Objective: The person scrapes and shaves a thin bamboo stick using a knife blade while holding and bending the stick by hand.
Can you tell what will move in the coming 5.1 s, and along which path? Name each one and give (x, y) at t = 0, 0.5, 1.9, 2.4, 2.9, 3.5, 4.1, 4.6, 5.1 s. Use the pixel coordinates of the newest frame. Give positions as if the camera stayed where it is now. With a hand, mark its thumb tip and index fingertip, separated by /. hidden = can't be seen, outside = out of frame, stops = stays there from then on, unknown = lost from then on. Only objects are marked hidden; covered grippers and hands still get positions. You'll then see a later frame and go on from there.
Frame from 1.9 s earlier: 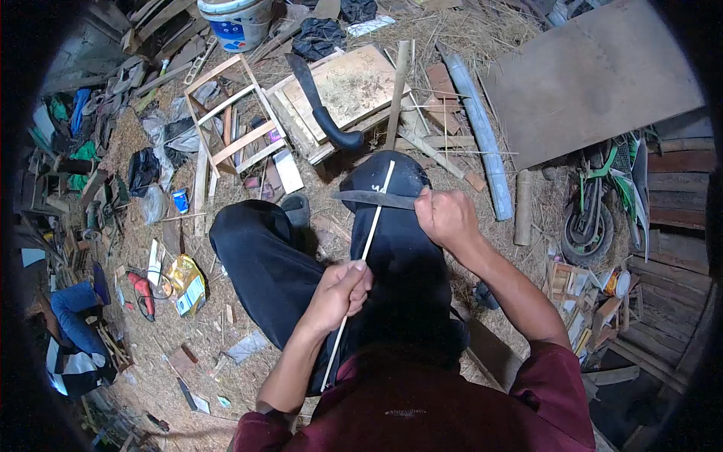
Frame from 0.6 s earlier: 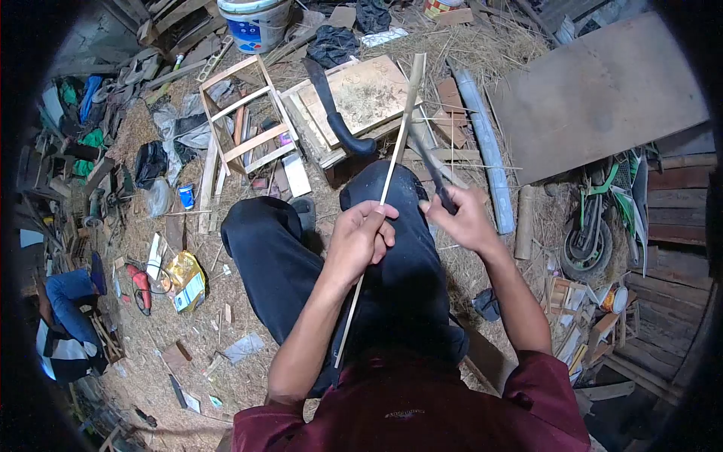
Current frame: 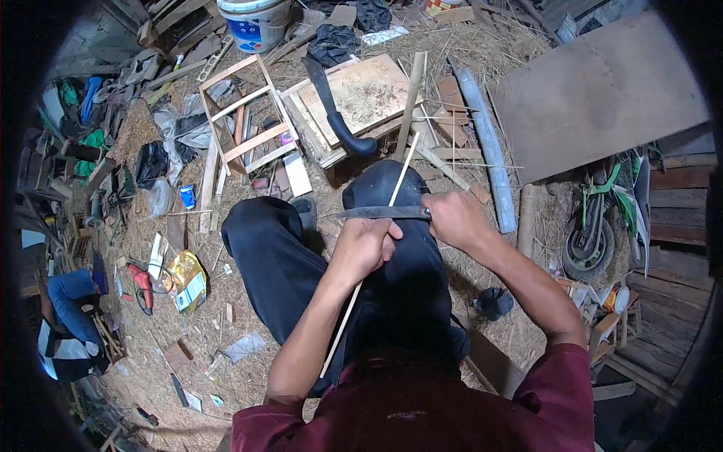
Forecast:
small knife with dark handle: (398, 212) (415, 197) (400, 205) (398, 206) (396, 214) (404, 189) (408, 202) (401, 203) (404, 206)
thin bamboo stick: (371, 250) (373, 270) (368, 264) (372, 252) (368, 254) (350, 301) (371, 272) (359, 282) (366, 281)
left hand: (388, 214)/(396, 235) (382, 247)/(386, 271) (386, 217)/(396, 238) (383, 211)/(384, 241) (382, 223)/(376, 246) (360, 271)/(358, 299) (386, 230)/(381, 257) (370, 247)/(371, 281) (375, 251)/(375, 281)
right hand: (435, 216)/(431, 209) (445, 207)/(444, 204) (428, 231)/(400, 203) (428, 228)/(400, 204) (427, 237)/(396, 209) (428, 220)/(413, 188) (431, 227)/(412, 198) (419, 230)/(405, 199) (428, 230)/(409, 201)

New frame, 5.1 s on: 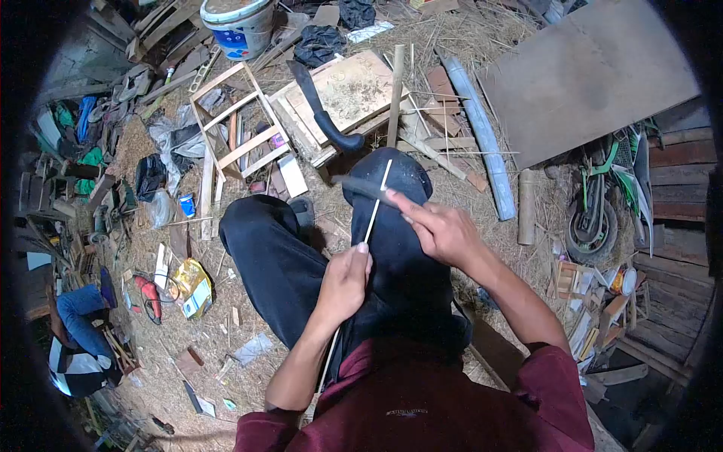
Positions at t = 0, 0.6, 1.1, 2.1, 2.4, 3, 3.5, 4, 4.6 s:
small knife with dark handle: (387, 198) (392, 207) (397, 185) (416, 183) (389, 208) (391, 187) (393, 199) (387, 203) (391, 195)
thin bamboo stick: (355, 275) (364, 245) (343, 307) (354, 293) (364, 254) (348, 292) (367, 248) (354, 283) (364, 255)
left hand: (362, 244)/(365, 274) (380, 210)/(381, 229) (353, 276)/(358, 302) (363, 255)/(372, 288) (377, 210)/(379, 234) (355, 266)/(354, 288) (385, 204)/(380, 227) (361, 257)/(358, 281) (378, 207)/(378, 242)
right hand: (414, 220)/(392, 192) (418, 225)/(395, 200) (416, 214)/(401, 181) (422, 202)/(417, 166) (415, 228)/(389, 204) (415, 213)/(398, 181) (420, 221)/(398, 195) stops

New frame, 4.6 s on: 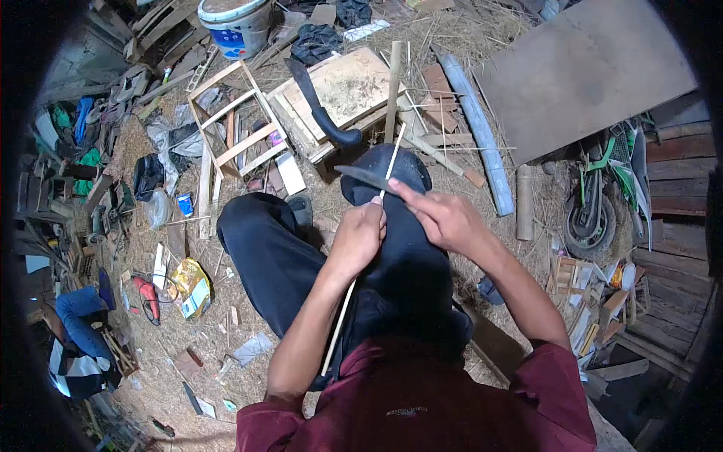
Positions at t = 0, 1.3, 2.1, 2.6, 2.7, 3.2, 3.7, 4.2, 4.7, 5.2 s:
small knife with dark handle: (390, 186) (395, 189) (395, 187) (381, 205) (383, 197) (388, 194) (407, 168) (385, 195) (387, 190) (420, 170)
thin bamboo stick: (364, 246) (361, 255) (366, 236) (362, 242) (362, 236) (364, 239) (351, 264) (360, 251) (343, 290) (351, 254)
left hand: (377, 198)/(377, 234) (374, 218)/(374, 235) (387, 196)/(389, 222) (372, 202)/(375, 232) (374, 194)/(374, 222) (376, 202)/(376, 234) (362, 235)/(364, 266) (371, 221)/(369, 242) (354, 264)/(353, 283) (361, 213)/(369, 243)
right hand: (414, 210)/(394, 183) (419, 208)/(397, 182) (418, 208)/(397, 183) (416, 222)/(384, 203) (416, 216)/(386, 190) (413, 213)/(392, 186) (423, 194)/(414, 163) (414, 217)/(388, 189) (412, 214)/(393, 186) (430, 182)/(417, 146)

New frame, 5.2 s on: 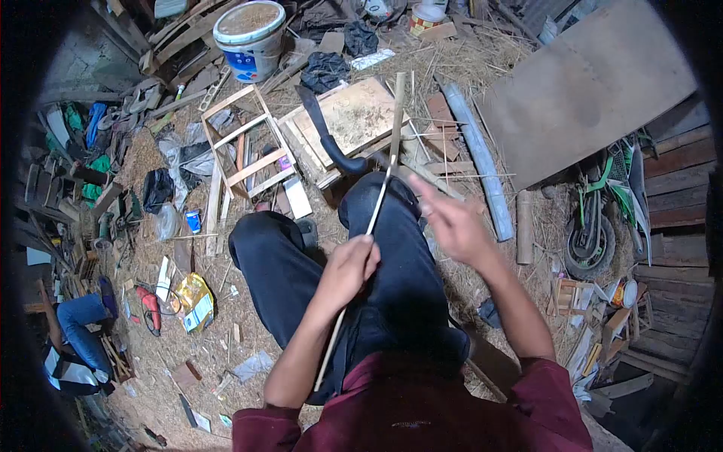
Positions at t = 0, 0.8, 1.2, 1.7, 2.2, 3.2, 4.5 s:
small knife with dark handle: (420, 197) (381, 204) (402, 186) (395, 207) (392, 215) (413, 198) (388, 205)
thin bamboo stick: (356, 272) (353, 286) (343, 314) (367, 266) (364, 264) (340, 323) (347, 302)
left hand: (366, 236)/(372, 263) (362, 260)/(366, 280) (349, 290)/(358, 314) (381, 217)/(378, 243) (383, 210)/(377, 241) (348, 290)/(341, 320) (354, 278)/(348, 305)
right hand: (430, 208)/(417, 174) (404, 226)/(383, 199) (415, 208)/(406, 177) (416, 232)/(397, 203) (415, 239)/(394, 210) (430, 207)/(415, 179) (401, 223)/(391, 191)

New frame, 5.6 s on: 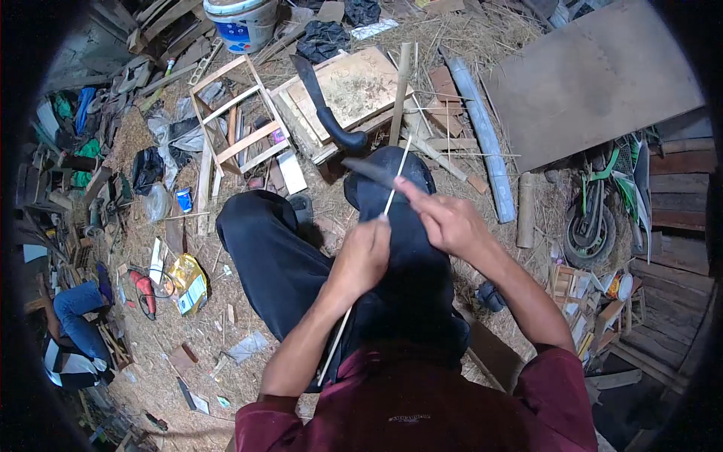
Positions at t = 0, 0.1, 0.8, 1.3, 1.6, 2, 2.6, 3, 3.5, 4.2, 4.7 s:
small knife with dark handle: (395, 184) (410, 168) (401, 174) (398, 191) (399, 189) (399, 198) (396, 198) (407, 187) (476, 143) (425, 57) (453, 57)
thin bamboo stick: (367, 259) (363, 271) (354, 291) (367, 245) (360, 274) (368, 254) (370, 231) (361, 289) (362, 226) (345, 238) (360, 166)
left hand: (383, 221)/(379, 245) (377, 241)/(373, 264) (366, 259)/(365, 278) (385, 203)/(379, 238) (370, 247)/(367, 284) (382, 205)/(375, 240) (379, 199)/(375, 235) (365, 269)/(364, 301) (369, 201)/(370, 235) (332, 236)/(349, 258) (346, 225)/(358, 241)
right hand: (422, 210)/(403, 180) (429, 196)/(415, 164) (422, 202)/(406, 169) (419, 211)/(403, 180) (419, 215)/(403, 185) (421, 221)/(402, 193) (428, 222)/(403, 193) (437, 213)/(412, 178) (457, 169)/(461, 140) (377, 101)/(396, 64) (416, 79)/(427, 64)

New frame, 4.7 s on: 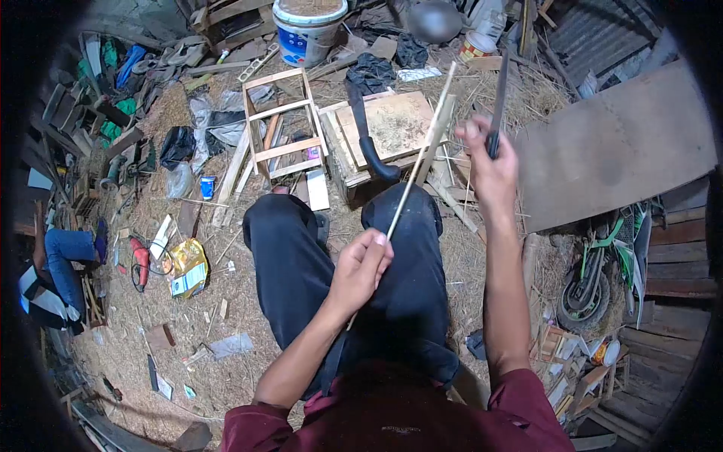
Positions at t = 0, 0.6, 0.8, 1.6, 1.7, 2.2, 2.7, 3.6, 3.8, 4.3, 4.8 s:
small knife with dark handle: (497, 118) (432, 195) (435, 206) (494, 187) (494, 188) (411, 207) (413, 226) (434, 211) (436, 210) (427, 210) (418, 225)
thin bamboo stick: (407, 191) (340, 123) (328, 126) (377, 161) (381, 179) (429, 157) (436, 169) (403, 253) (393, 263) (415, 218) (432, 183)
left hand: (384, 238)/(390, 255) (373, 172)/(375, 166) (341, 143)/(345, 139) (263, 126)/(275, 111) (274, 163)/(283, 153) (388, 215)/(392, 221) (407, 230)/(406, 239) (384, 285)/(387, 292) (371, 297)/(373, 305) (401, 250)/(400, 258) (411, 232)/(410, 238)
right hand: (466, 129)/(474, 119) (403, 228)/(404, 223) (408, 238)/(410, 237) (472, 214)/(474, 210) (476, 212)/(477, 205) (429, 233)/(415, 200) (434, 242)/(416, 216) (446, 235)/(439, 206) (445, 236)/(440, 207) (438, 234)/(430, 202) (435, 246)/(420, 217)

